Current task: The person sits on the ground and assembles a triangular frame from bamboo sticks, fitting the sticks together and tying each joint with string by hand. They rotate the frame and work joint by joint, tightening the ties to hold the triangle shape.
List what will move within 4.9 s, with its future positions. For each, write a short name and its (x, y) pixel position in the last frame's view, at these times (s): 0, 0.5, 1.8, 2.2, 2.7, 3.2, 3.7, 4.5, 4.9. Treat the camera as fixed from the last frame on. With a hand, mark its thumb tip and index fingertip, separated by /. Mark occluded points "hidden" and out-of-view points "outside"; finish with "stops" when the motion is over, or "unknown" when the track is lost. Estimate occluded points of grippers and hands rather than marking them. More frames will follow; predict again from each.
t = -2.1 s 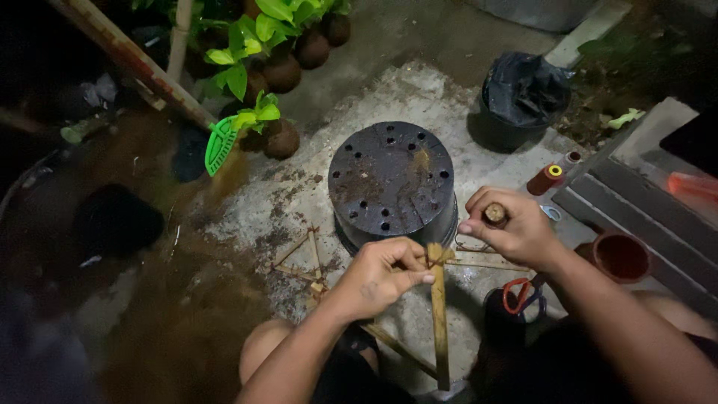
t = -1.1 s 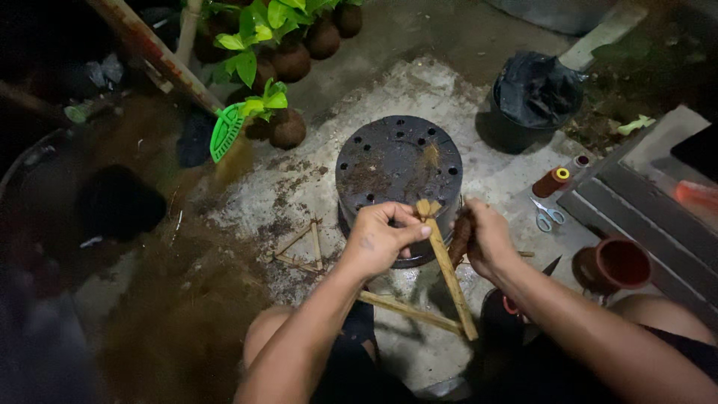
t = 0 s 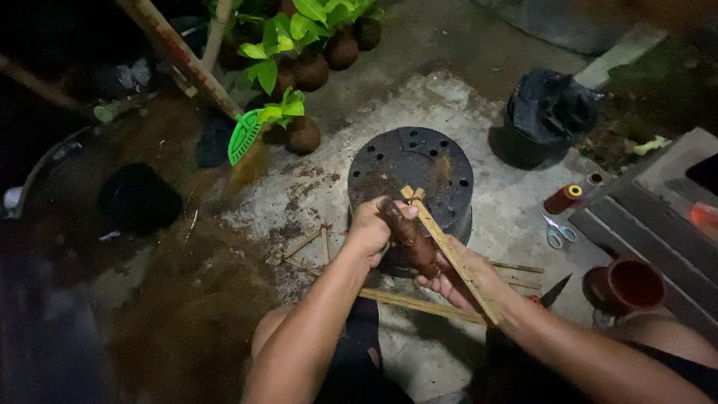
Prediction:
large triangular bamboo stick frame: (415, 269) (429, 272) (370, 240) (350, 260) (379, 305) (387, 303) (387, 319) stops
short stick wound with brown string: (409, 239) (431, 240) (474, 251) (524, 209) (481, 282) (438, 353) stops
left hand: (412, 211)/(403, 211) (415, 228)/(420, 220) (389, 199)/(380, 202) (381, 227)/(373, 228) (425, 291)/(418, 286) (433, 268)/(420, 268) (428, 293)/(419, 286) (428, 304)/(418, 301) (431, 307)/(420, 302)
right hand: (442, 251)/(427, 236) (418, 256)/(436, 224) (484, 276)/(493, 268) (515, 202)/(514, 205) (461, 276)/(483, 280) (442, 288)/(446, 292) (463, 287)/(459, 278) (469, 280)/(466, 276) (456, 273)/(450, 273)

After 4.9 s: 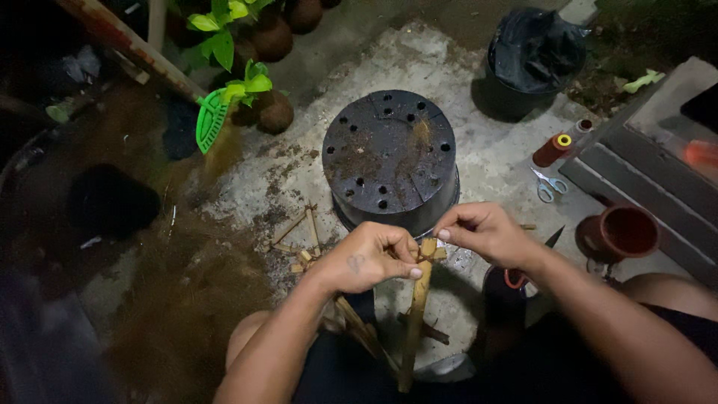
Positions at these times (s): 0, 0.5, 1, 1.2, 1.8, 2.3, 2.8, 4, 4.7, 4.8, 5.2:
large triangular bamboo stick frame: (379, 294) (381, 290) (369, 269) (352, 262) (382, 295) (378, 298) (400, 315) (401, 303) (392, 299) (393, 290) (372, 252)
left hand: (418, 274)/(407, 270) (419, 262)/(407, 257) (405, 230)/(393, 231) (400, 238)/(387, 236) (430, 282)/(422, 273) (425, 279)/(413, 274) (435, 279)/(426, 273) (435, 271)/(423, 267) (439, 284)/(430, 274) (434, 273)/(425, 263) (400, 218)/(396, 217)
right hand: (443, 235)/(437, 236) (437, 231)/(430, 234) (414, 240)/(414, 242) (420, 262)/(429, 258) (429, 241)/(430, 239) (421, 237)/(421, 239) (428, 225)/(430, 225) (418, 225)/(421, 231) (420, 230)/(422, 234) (424, 224)/(427, 230) (438, 218)/(431, 217)

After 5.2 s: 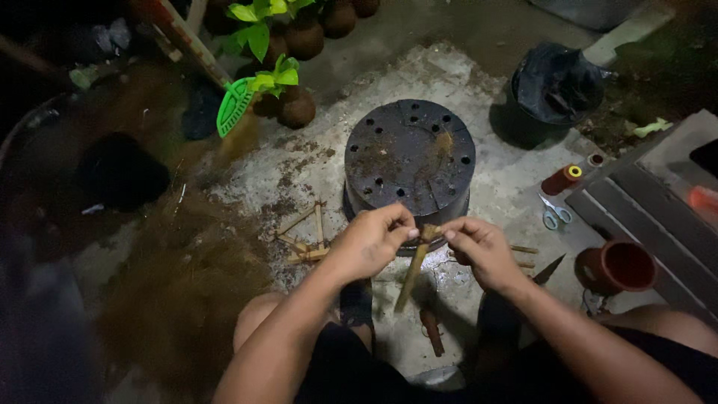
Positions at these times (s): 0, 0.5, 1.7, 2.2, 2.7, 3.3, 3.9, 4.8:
large triangular bamboo stick frame: (381, 260) (416, 267) (400, 284) (438, 261) (419, 296) (407, 287) (375, 305) (424, 207)
left hand: (417, 231)/(411, 229) (433, 224)/(428, 224) (419, 229)/(420, 223) (394, 227)/(387, 211) (403, 241)/(405, 233) (389, 243)/(388, 238) (387, 261)/(382, 254) (398, 222)/(396, 220)
right hand: (450, 236)/(442, 234) (449, 222)/(444, 222) (418, 235)/(422, 219) (411, 250)/(408, 238) (416, 254)/(414, 248) (409, 247)/(405, 246) (400, 268)/(396, 261) (408, 220)/(408, 218)

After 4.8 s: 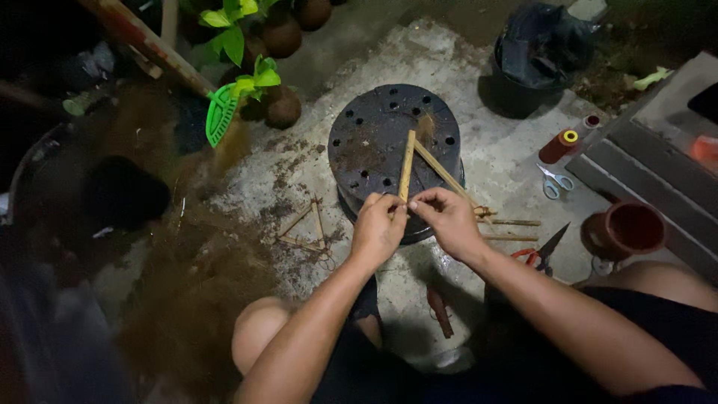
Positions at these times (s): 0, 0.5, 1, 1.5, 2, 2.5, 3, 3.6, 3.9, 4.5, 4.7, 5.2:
large triangular bamboo stick frame: (429, 189) (433, 191) (435, 187) (423, 188) (418, 176) (419, 186) (419, 190) (409, 171) (399, 184) (396, 185) (403, 183) (406, 180)
left hand: (403, 207)/(401, 205) (408, 212)/(406, 208) (405, 211)/(401, 209) (385, 199)/(383, 193) (384, 209)/(381, 201) (385, 207)/(381, 211) (384, 210)/(378, 216) (403, 199)/(399, 203) (386, 207)/(378, 213) (379, 202)/(370, 207) (399, 202)/(389, 206) (404, 206)/(396, 212)
right hand: (414, 204)/(413, 201) (421, 209)/(421, 206) (416, 216)/(416, 216) (402, 203)/(401, 209) (388, 199)/(388, 204) (399, 208)/(400, 210) (410, 223)/(409, 223) (415, 205)/(417, 201) (457, 189)/(446, 174) (477, 185)/(473, 179) (462, 213)/(466, 186) (427, 204)/(431, 191)

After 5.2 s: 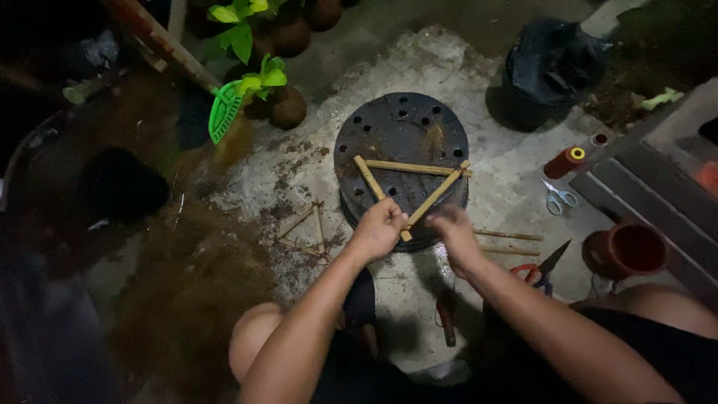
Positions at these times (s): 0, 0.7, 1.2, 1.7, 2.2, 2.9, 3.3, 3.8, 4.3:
left hand: (407, 214)/(399, 219) (405, 203)/(403, 209) (411, 213)/(410, 220) (417, 205)/(418, 214) (422, 206)/(420, 216) (433, 209)/(432, 201) (421, 219)/(418, 210) (417, 217)/(413, 214) (415, 218)/(413, 215)
right hand: (430, 213)/(435, 200) (410, 216)/(425, 226) (423, 221)/(441, 230) (428, 219)/(431, 206) (420, 222)/(421, 217) (431, 228)/(430, 221) (433, 213)/(432, 210) stops

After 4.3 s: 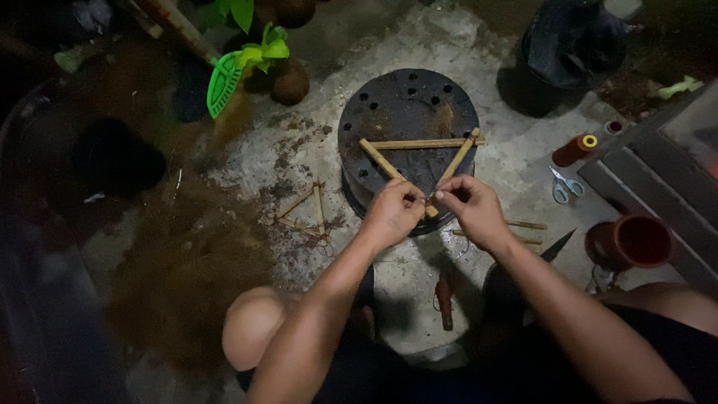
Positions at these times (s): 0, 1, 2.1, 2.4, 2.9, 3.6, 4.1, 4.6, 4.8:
large triangular bamboo stick frame: (423, 166) (421, 169) (417, 172) (416, 174) (413, 176) (418, 176) (417, 178) (413, 179) (406, 179)
left hand: (422, 201)/(420, 197) (428, 193)/(426, 193) (417, 209)/(413, 207) (416, 210)/(413, 210) (412, 208)/(411, 209) (425, 222)/(415, 215) (416, 218)/(407, 217) (409, 203)/(406, 207) (404, 190)/(401, 193)
right hand: (437, 193)/(440, 190) (438, 201)/(443, 205) (421, 206)/(423, 202) (427, 203)/(433, 194) (421, 212)/(417, 212) (423, 208)/(420, 213) (423, 209)/(423, 203) (422, 203)/(428, 200) (415, 211)/(430, 225)

